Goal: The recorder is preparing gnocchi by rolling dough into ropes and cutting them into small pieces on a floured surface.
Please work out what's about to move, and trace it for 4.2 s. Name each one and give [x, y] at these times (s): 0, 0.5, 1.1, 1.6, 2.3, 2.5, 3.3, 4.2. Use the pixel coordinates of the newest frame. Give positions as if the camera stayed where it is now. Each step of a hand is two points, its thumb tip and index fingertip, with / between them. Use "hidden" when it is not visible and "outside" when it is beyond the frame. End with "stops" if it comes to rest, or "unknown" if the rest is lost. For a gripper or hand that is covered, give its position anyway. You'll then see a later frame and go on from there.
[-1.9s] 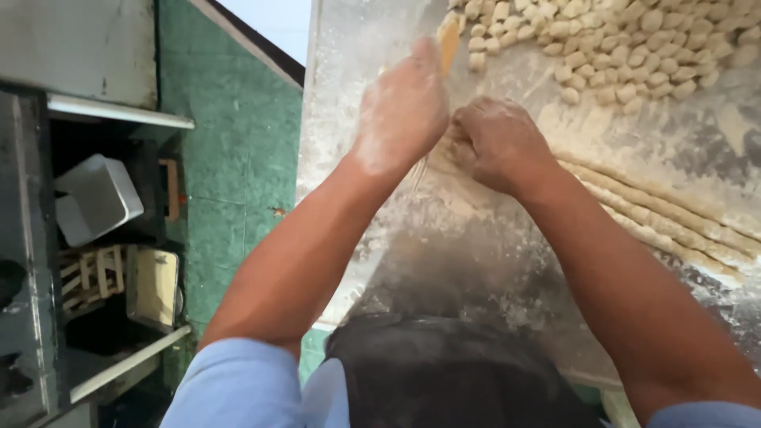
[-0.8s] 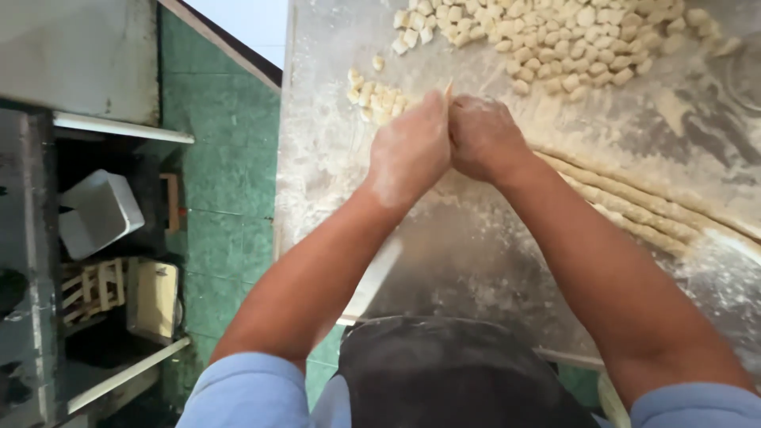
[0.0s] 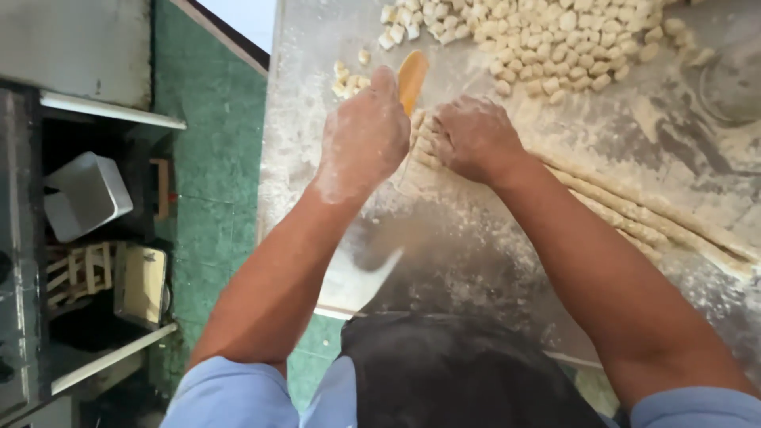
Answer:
orange plastic dough scraper: [411, 82] [435, 101] [422, 110] [442, 26] [434, 83] [448, 120] [460, 120] [453, 138]
bunch of floured dough ropes: [577, 190] [576, 188] [573, 183] [579, 187] [579, 182] [582, 191] [593, 201] [593, 207]
left hand: [398, 106]/[389, 95] [419, 119]/[414, 106] [404, 127]/[396, 118] [426, 61]/[420, 44] [416, 98]/[409, 87] [431, 140]/[427, 129] [442, 142]/[435, 132] [432, 147]/[425, 139]
right hand: [439, 137]/[445, 128] [436, 133]/[441, 124] [445, 137]/[448, 127] [445, 140]/[449, 128] [457, 144]/[462, 130] [457, 142]/[462, 131] [457, 147]/[465, 139] [466, 159]/[475, 152]

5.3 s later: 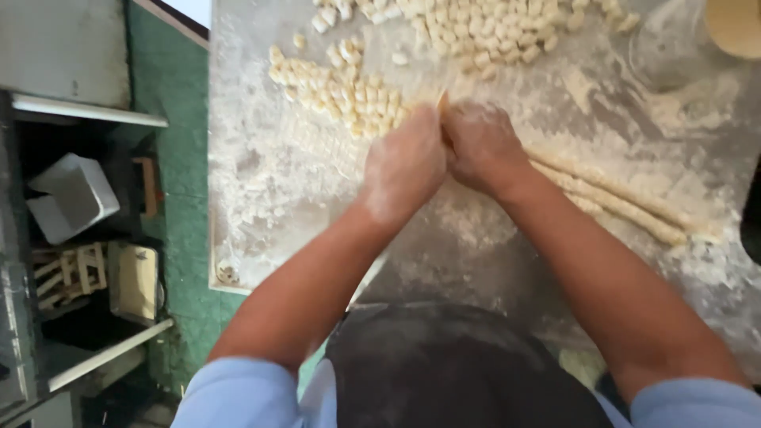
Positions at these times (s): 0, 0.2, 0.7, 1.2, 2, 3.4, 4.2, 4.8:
orange plastic dough scraper: [444, 109] [432, 62] [432, 76] [449, 93] [465, 113] [516, 90] [526, 153] [521, 159]
bunch of floured dough ropes: [566, 182] [564, 184] [563, 179] [577, 184] [601, 192] [616, 207] stops
left hand: [428, 132]/[423, 119] [419, 93]/[411, 77] [415, 101]/[409, 88] [430, 107]/[423, 96] [451, 126]/[439, 115] [495, 113]/[493, 98] [510, 170]/[502, 159] [505, 173]/[496, 165]
right hand: [442, 142]/[449, 130] [446, 147]/[453, 129] [451, 150]/[461, 137] [460, 149]/[468, 138] [477, 160]/[488, 149] [505, 175]/[511, 159] [507, 182]/[520, 164] [512, 185]/[525, 170]

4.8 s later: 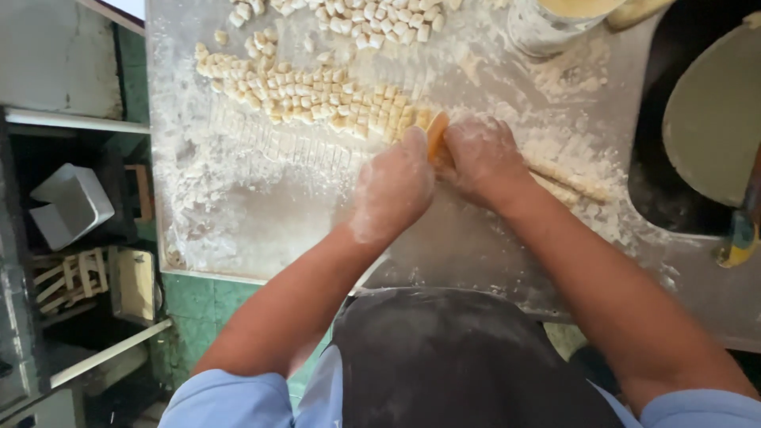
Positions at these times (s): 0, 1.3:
orange plastic dough scraper: [436, 136] [384, 87]
bunch of floured dough ropes: [535, 174] [480, 219]
left hand: [422, 150]/[414, 143] [351, 103]/[350, 93]
right hand: [441, 163]/[453, 147] [400, 233]/[410, 192]

